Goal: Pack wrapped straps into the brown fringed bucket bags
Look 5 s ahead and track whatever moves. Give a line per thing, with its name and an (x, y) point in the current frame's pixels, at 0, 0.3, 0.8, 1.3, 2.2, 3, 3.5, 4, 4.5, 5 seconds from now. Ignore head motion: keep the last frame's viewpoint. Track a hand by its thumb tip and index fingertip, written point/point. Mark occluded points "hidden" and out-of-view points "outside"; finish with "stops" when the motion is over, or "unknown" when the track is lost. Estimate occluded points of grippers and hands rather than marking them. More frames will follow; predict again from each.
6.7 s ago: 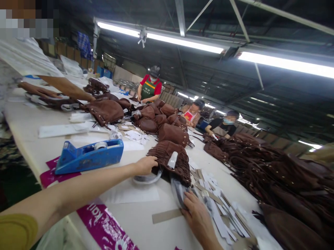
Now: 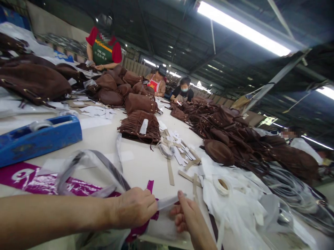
plastic-wrapped long strap: (117, 178) (122, 172) (130, 164) (128, 166) (127, 164) (129, 167) (129, 168) (136, 170) (137, 173) (135, 173)
left hand: (152, 212)/(150, 214) (150, 206)/(149, 207) (156, 196)/(155, 195) (156, 201)/(158, 200) (157, 201)/(163, 191) (163, 203)/(164, 198) (164, 212)/(166, 203) (163, 210)/(170, 207) (170, 207)/(170, 207) (167, 204)/(172, 198)
right hand: (177, 191)/(174, 207) (173, 195)/(168, 197) (171, 188)/(168, 196) (172, 194)/(172, 202) (168, 195)/(165, 204) (164, 195)/(163, 204) (167, 200)/(168, 209) (171, 210)/(166, 211) (182, 208)/(173, 205) (176, 207)/(176, 211)

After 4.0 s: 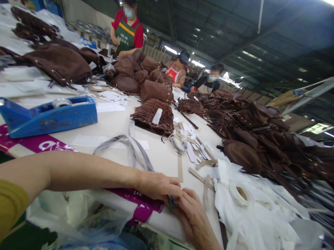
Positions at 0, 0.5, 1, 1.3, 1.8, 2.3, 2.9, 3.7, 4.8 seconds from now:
plastic-wrapped long strap: (144, 158) (145, 162) (143, 161) (148, 155) (145, 161) (147, 171) (144, 173) (138, 164) (148, 167)
left hand: (167, 203)/(175, 202) (176, 202)/(175, 202) (172, 198)/(178, 194) (169, 191)/(174, 196) (174, 201)/(179, 196) (178, 201)/(180, 196) (179, 206)/(182, 203) (179, 208)/(182, 203) (176, 207)/(177, 209)
right hand: (176, 206)/(171, 205) (189, 207)/(178, 201) (182, 204)/(181, 209) (184, 204)/(184, 211) (182, 203)/(177, 205) (183, 205)/(178, 203) (185, 208)/(183, 208) (187, 211)/(184, 215) (186, 216)/(180, 218)

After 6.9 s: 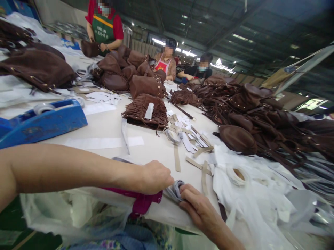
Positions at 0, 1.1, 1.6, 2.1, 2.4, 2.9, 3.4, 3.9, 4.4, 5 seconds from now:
plastic-wrapped long strap: (174, 190) (179, 202) (180, 202) (172, 193) (171, 193) (172, 193) (175, 196) (176, 200) (178, 189) (177, 191)
left hand: (162, 186)/(163, 187) (171, 195)/(176, 196) (169, 206)/(176, 193) (136, 143)/(142, 141) (160, 199)/(157, 197) (159, 192)/(158, 191) (159, 191)/(174, 187) (163, 191)/(167, 195) (162, 199)/(172, 193) (169, 186)/(178, 185)
right hand: (183, 200)/(186, 210) (189, 209)/(183, 211) unknown

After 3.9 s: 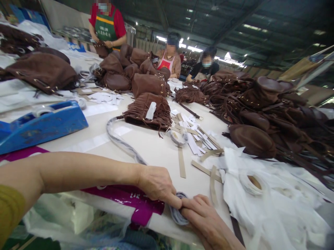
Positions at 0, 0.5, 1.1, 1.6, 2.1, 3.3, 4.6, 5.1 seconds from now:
plastic-wrapped long strap: (179, 210) (181, 198) (181, 200) (183, 197) (189, 198) (180, 197) (178, 196) (175, 185)
left hand: (165, 199)/(169, 205) (164, 208)/(175, 202) (171, 193)/(182, 192) (172, 196)/(182, 191) (180, 196)/(183, 199) (173, 202)/(177, 199) (165, 192)/(167, 195) (166, 189)/(168, 189)
right hand: (188, 219)/(179, 219) (186, 210)/(186, 216) (190, 210)/(190, 218) (191, 208)/(188, 213) (195, 212)/(185, 204) (184, 208)/(178, 210) (186, 211)/(177, 209) (178, 197)/(172, 196)

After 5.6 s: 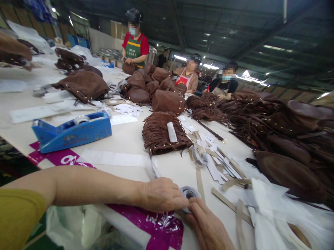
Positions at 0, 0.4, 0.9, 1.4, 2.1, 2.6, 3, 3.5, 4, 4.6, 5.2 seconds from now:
plastic-wrapped long strap: (189, 199) (183, 193) (175, 183) (173, 165) (158, 142) (155, 140) (163, 137) (163, 139) (161, 142) stops
beige paper strip: (240, 224) (240, 224) (240, 224) (240, 224) (240, 224) (240, 224) (240, 224) (240, 224) (238, 207) (215, 209) (168, 170)
left hand: (179, 207)/(178, 207) (175, 197)/(176, 198) (167, 179)/(169, 180) (169, 172)/(166, 172) (159, 143)/(155, 142) (158, 141)/(153, 141) (161, 139)/(159, 142) (165, 142)/(166, 140) (163, 142)/(165, 144) (161, 146)/(162, 147) (160, 146)/(162, 147)
right hand: (190, 214)/(184, 217) (195, 210)/(179, 199) (185, 192)/(174, 191) (178, 173)/(186, 165) (160, 139)/(172, 136) (158, 133)/(171, 131) (164, 135)/(172, 135) (164, 136)/(172, 132) (239, 221)/(238, 221) (209, 193)/(213, 204) (167, 161)/(171, 167)

